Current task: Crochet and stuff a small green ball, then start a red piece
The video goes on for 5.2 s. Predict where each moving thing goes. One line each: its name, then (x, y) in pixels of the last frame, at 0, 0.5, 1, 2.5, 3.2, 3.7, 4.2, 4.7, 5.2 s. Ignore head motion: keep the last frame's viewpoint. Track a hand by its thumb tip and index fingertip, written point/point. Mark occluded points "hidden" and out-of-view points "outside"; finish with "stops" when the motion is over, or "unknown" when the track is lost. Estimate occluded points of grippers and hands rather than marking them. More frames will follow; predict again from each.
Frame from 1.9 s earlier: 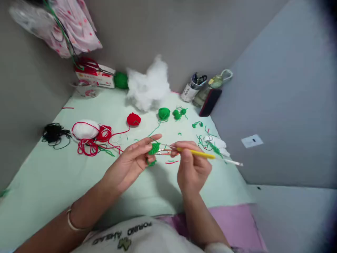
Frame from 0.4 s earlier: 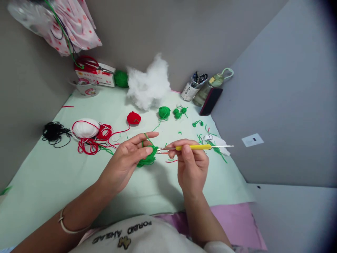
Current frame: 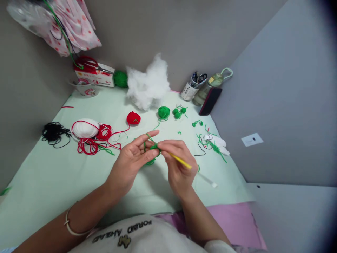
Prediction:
yellow-handled crochet hook: (181, 161) (185, 147) (192, 156) (183, 149) (171, 179) (186, 151) (183, 150) (190, 147) (190, 147)
left hand: (160, 148)/(159, 132) (158, 150)/(163, 137) (155, 150)/(157, 134) (157, 148)/(162, 137) (158, 149)/(157, 132) (158, 148)/(160, 135) (157, 148)/(159, 135) (155, 149)/(157, 137) (155, 147)/(159, 133)
right hand: (164, 152)/(157, 147) (172, 144)/(164, 144) (177, 151)/(167, 149) (170, 146)/(163, 145) (161, 159)/(151, 154) (169, 148)/(161, 145) (170, 147)/(162, 146) (178, 146)/(167, 145) (178, 145)/(169, 145)

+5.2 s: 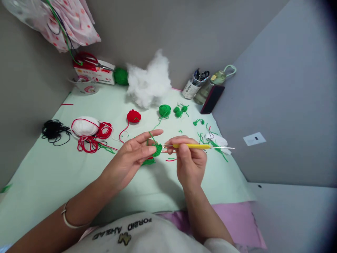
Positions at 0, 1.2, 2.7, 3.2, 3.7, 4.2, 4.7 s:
yellow-handled crochet hook: (193, 146) (191, 143) (175, 165) (187, 142) (191, 141) (169, 177) (188, 150)
right hand: (181, 144)/(171, 144) (182, 142)/(172, 144) (164, 150)/(156, 145) (175, 141)/(166, 141) (181, 140)/(171, 143) (163, 155)/(153, 152) (173, 145)/(164, 145)

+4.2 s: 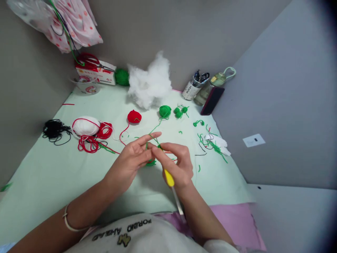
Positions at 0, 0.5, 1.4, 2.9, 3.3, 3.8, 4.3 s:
yellow-handled crochet hook: (168, 177) (188, 150) (179, 164) (190, 143) (190, 140) (191, 152) (190, 167)
small green crochet piece: (156, 149) (155, 148) (156, 153) (148, 149) (150, 151) (148, 148) (149, 148)
right hand: (162, 155)/(152, 151) (173, 146)/(164, 145) (166, 152)/(158, 145) (178, 142)/(167, 145) (182, 138)/(171, 143) (176, 148)/(166, 148) (169, 156)/(160, 151)

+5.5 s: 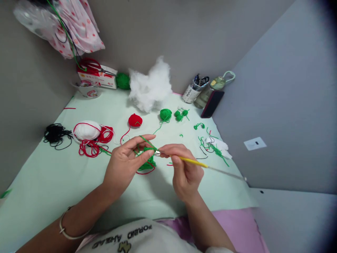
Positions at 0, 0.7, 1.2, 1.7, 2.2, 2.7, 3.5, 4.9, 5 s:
yellow-handled crochet hook: (192, 162) (192, 155) (194, 149) (190, 164) (168, 181) (188, 153) (188, 145) (186, 152) (185, 151)
small green crochet piece: (149, 153) (153, 154) (151, 154) (149, 153) (154, 153) (155, 152) (155, 155) stops
left hand: (155, 149)/(153, 137) (157, 150)/(155, 133) (157, 150)/(156, 136) (155, 150)/(154, 137) (159, 151)/(158, 134) (159, 150)/(158, 133) (157, 151)/(160, 138) stops
right hand: (173, 156)/(163, 155) (177, 151)/(167, 150) (182, 148)/(172, 149) (171, 157)/(162, 156) (162, 159)/(152, 154) (173, 148)/(163, 147) (179, 144)/(170, 147) (173, 149)/(165, 148) (170, 147)/(162, 146)

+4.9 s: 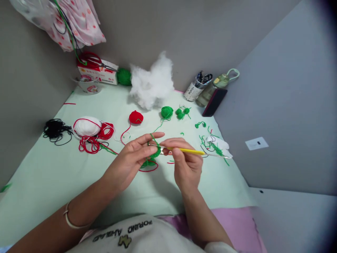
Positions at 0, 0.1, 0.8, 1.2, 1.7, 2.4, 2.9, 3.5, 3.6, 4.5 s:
yellow-handled crochet hook: (189, 150) (187, 150) (169, 179) (188, 155) (186, 151) (193, 165) (192, 151) (190, 153) (186, 152) (191, 166)
right hand: (175, 147)/(167, 146) (172, 145)/(164, 144) (163, 158)/(154, 153) (167, 151)/(160, 145) (173, 147)/(164, 146) (173, 160)/(164, 153) (178, 149)/(168, 148) (175, 149)/(166, 148) (172, 148)/(164, 146) (171, 157)/(162, 151)

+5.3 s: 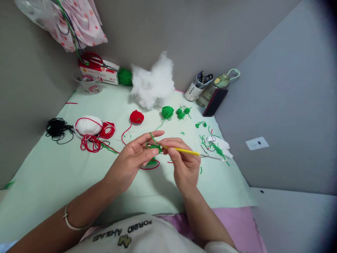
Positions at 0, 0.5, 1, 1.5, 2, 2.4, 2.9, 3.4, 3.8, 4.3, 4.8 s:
yellow-handled crochet hook: (186, 151) (193, 150) (173, 176) (180, 165) (188, 148) (193, 149) (192, 149) (193, 158) (189, 143) (166, 184) (187, 153)
small green crochet piece: (156, 148) (153, 152) (154, 155) (154, 147) (157, 151) (152, 152) (157, 153) (152, 148) (156, 152) (153, 150) (155, 147)
right hand: (173, 147)/(165, 146) (178, 148)/(168, 148) (163, 158)/(153, 152) (164, 153)/(155, 148) (174, 145)/(167, 144) (178, 148)/(167, 147) (178, 147)/(167, 148) (174, 151)/(167, 146) (178, 142)/(169, 143) (159, 161)/(149, 156) (167, 149)/(160, 144)

